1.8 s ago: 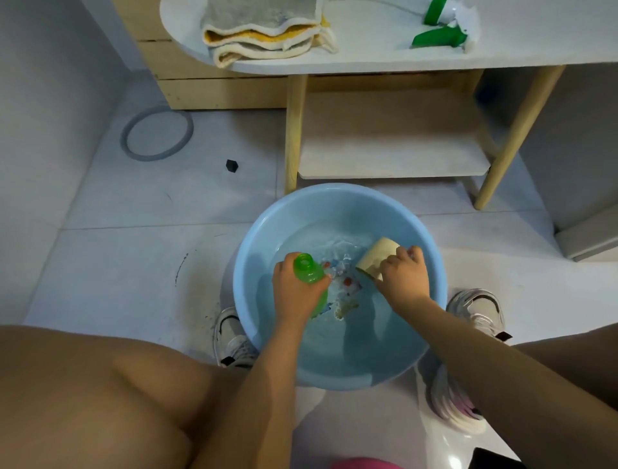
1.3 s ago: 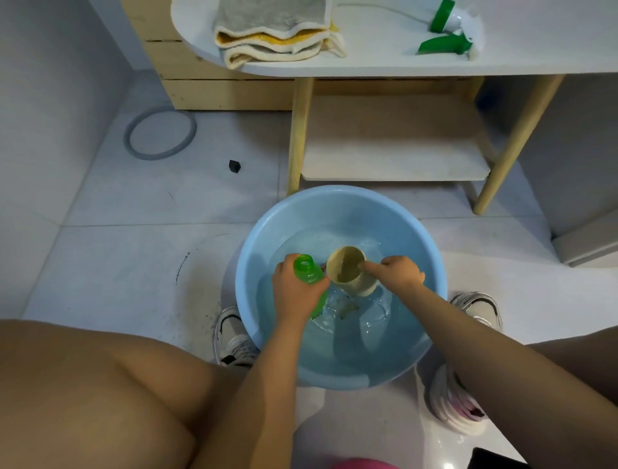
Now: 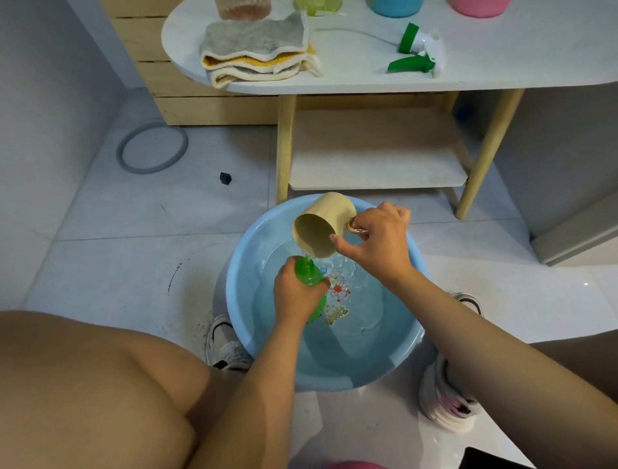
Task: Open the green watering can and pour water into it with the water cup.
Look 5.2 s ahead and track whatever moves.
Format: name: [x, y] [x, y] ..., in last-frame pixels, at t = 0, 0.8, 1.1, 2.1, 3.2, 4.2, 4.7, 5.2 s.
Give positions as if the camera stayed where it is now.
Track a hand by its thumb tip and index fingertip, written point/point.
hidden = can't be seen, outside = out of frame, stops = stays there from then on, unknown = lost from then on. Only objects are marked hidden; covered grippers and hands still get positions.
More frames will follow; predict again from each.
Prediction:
beige mug with gold handle: [324, 224] [322, 221] [319, 221] [331, 222] [347, 259] [329, 225] [328, 220] [326, 216]
right hand: [332, 232]/[363, 239] [332, 229]/[356, 230] [328, 232]/[356, 232] [339, 228]/[365, 238] [361, 254]/[385, 264] [337, 232]/[364, 239] [337, 228]/[364, 234] [335, 226]/[362, 229]

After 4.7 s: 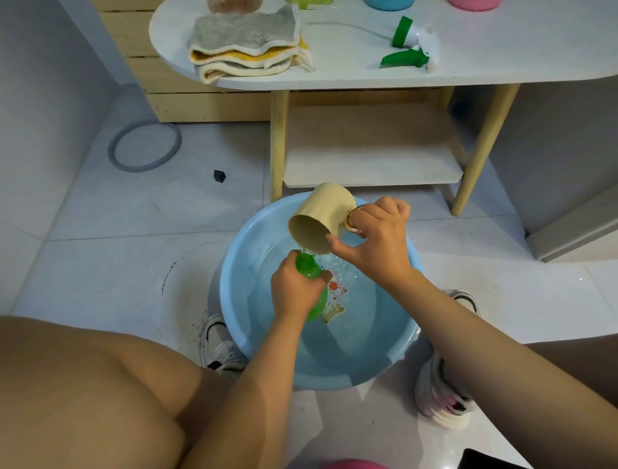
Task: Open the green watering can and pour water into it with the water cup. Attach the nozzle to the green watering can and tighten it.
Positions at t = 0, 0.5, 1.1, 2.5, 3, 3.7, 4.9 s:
green ribbed spray bottle: [311, 284] [311, 283] [310, 279] [308, 266] [350, 125] outside outside
white and green spray nozzle: [415, 44] [415, 44] [415, 44] [415, 44] [415, 44] [415, 44] [407, 54]
beige mug with gold handle: [322, 219] [320, 214] [311, 212] [362, 239] [469, 61] outside outside
left hand: [331, 269]/[310, 261] [331, 267]/[310, 257] [324, 263]/[308, 249] [320, 251]/[309, 237] [390, 95]/[362, 72] outside outside
right hand: [331, 226]/[357, 232] [329, 224]/[355, 227] [324, 228]/[350, 226] [369, 231]/[391, 247] [490, 71]/[488, 101] outside/[542, 31] [396, 28]/[410, 22]

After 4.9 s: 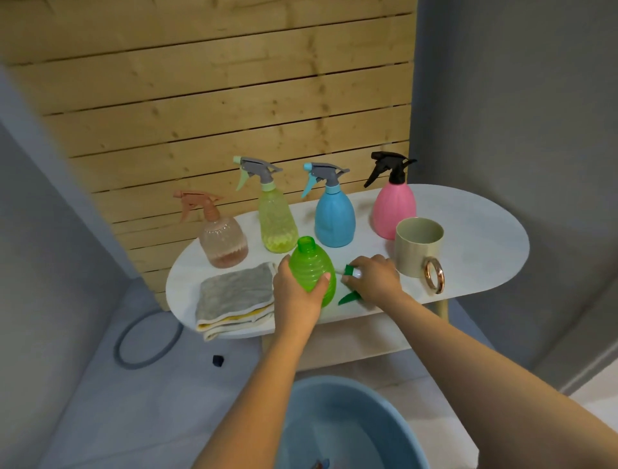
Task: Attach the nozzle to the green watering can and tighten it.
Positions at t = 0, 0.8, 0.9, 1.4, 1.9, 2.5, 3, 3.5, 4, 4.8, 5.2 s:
white and green spray nozzle: [354, 283] [385, 184] [385, 184] [323, 214] [307, 231] [313, 233] [314, 231] [291, 223] [302, 225] [303, 233] [289, 224]
left hand: [328, 272]/[297, 253] [309, 252]/[296, 243] [309, 252]/[297, 242] [310, 254]/[301, 243] [307, 242]/[296, 231] [310, 246]/[297, 232] [308, 244]/[301, 233] [312, 252]/[294, 235] [312, 254]/[296, 238] [318, 262]/[299, 242] [317, 261]/[297, 242]
right hand: [342, 273]/[352, 260] [375, 191]/[362, 168] [375, 192]/[362, 167] [322, 214]/[304, 212] [301, 226]/[279, 218] [296, 229]/[288, 216] [326, 223]/[297, 226] [287, 215]/[305, 229] [306, 219]/[290, 218] [288, 216]/[306, 228] [299, 226]/[323, 232]

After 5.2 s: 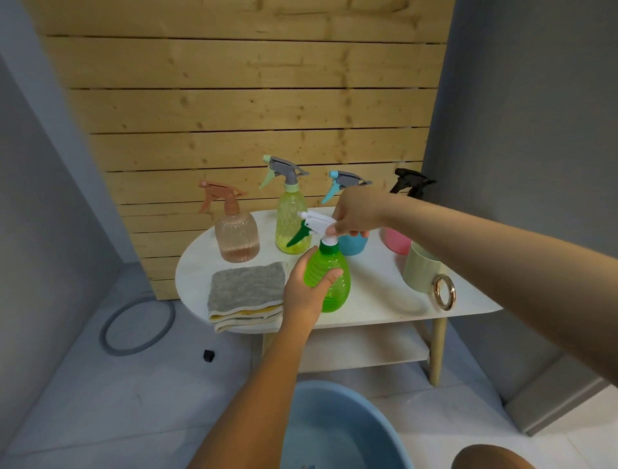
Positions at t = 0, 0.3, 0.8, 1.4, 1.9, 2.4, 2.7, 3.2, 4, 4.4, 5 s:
white and green spray nozzle: [318, 226] [321, 219] [331, 232] [336, 236] [330, 227] [330, 231] [336, 236] [329, 232] [335, 239] [329, 231] [334, 227]
right hand: [327, 230]/[350, 238] [321, 231]/[319, 207] [318, 230]/[329, 220] [345, 225]/[322, 220] [317, 207]/[337, 223] [327, 231]/[351, 213] [321, 213]/[349, 233] [317, 225]/[344, 231] [321, 222]/[318, 220] [316, 224]/[343, 227] [334, 227]/[331, 208]

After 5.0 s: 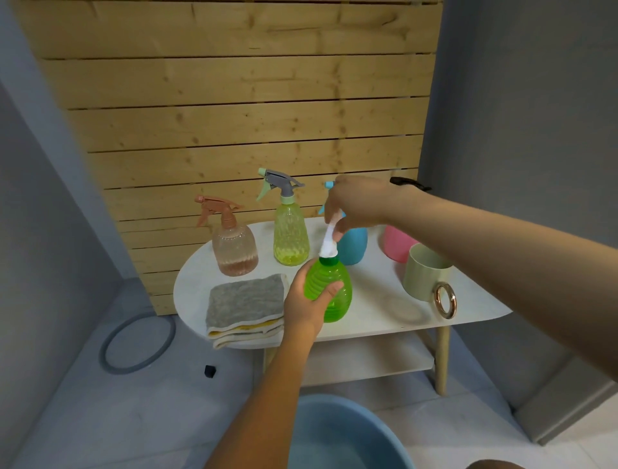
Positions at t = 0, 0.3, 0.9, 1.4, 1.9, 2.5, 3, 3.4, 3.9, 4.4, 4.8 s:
green ribbed spray bottle: [328, 290] [332, 290] [331, 289] [331, 289] [331, 289] [331, 289] [330, 289] [332, 289] [332, 288] [355, 282] [407, 266]
white and green spray nozzle: [330, 238] [331, 248] [332, 242] [333, 242] [341, 245] [328, 240] [331, 241] [324, 249] [328, 242] [362, 235] [404, 192]
left hand: [340, 279]/[317, 257] [341, 280]/[318, 257] [341, 279]/[318, 258] [341, 279]/[319, 258] [342, 280]/[320, 259] [343, 280]/[321, 258] [344, 279]/[321, 259] [340, 280]/[319, 257] [348, 282]/[324, 259] [382, 294]/[339, 264] [429, 276]/[401, 242]
right hand: [330, 238]/[327, 219] [317, 232]/[320, 234] [317, 214]/[324, 212] [335, 247]/[318, 236] [316, 240]/[325, 231] [312, 230]/[344, 236] [341, 261]/[312, 241] [322, 261]/[334, 242] [322, 255]/[332, 241] [350, 223]/[353, 229] [406, 197]/[401, 193]

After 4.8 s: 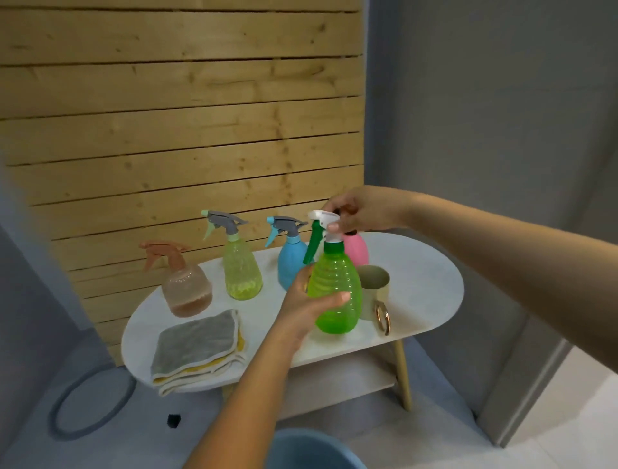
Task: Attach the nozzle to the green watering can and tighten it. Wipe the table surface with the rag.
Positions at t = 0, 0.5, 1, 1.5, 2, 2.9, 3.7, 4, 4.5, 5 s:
green ribbed spray bottle: [335, 290] [385, 226] [399, 246] [397, 250] stops
white and green spray nozzle: [326, 224] [375, 165] [390, 205] [389, 213] [397, 211] stops
beige mug with gold handle: [372, 292] [372, 292] [372, 292] [372, 292] [372, 292] [372, 292] [372, 292] [372, 292] [368, 290] [334, 280]
folded gray and yellow rag: [198, 350] [198, 350] [198, 350] [198, 350] [198, 350] [212, 346] [209, 339] [242, 353] [294, 321] [321, 327]
left hand: [352, 298]/[332, 268] [397, 214]/[391, 208] [409, 234]/[393, 234] [404, 240]/[381, 241] [367, 251]/[358, 245] [243, 344]/[218, 315] [242, 332]/[217, 309] [271, 348]/[255, 317] [326, 317]/[304, 292] [337, 327]/[309, 291]
right hand: [324, 229]/[321, 226] [372, 161]/[367, 160] [395, 200]/[389, 195] [399, 210]/[390, 200] [379, 228]/[369, 212] [273, 336]/[265, 330] [298, 347]/[285, 342] [328, 322]/[324, 313] [380, 296]/[386, 308] [355, 286]/[359, 298]

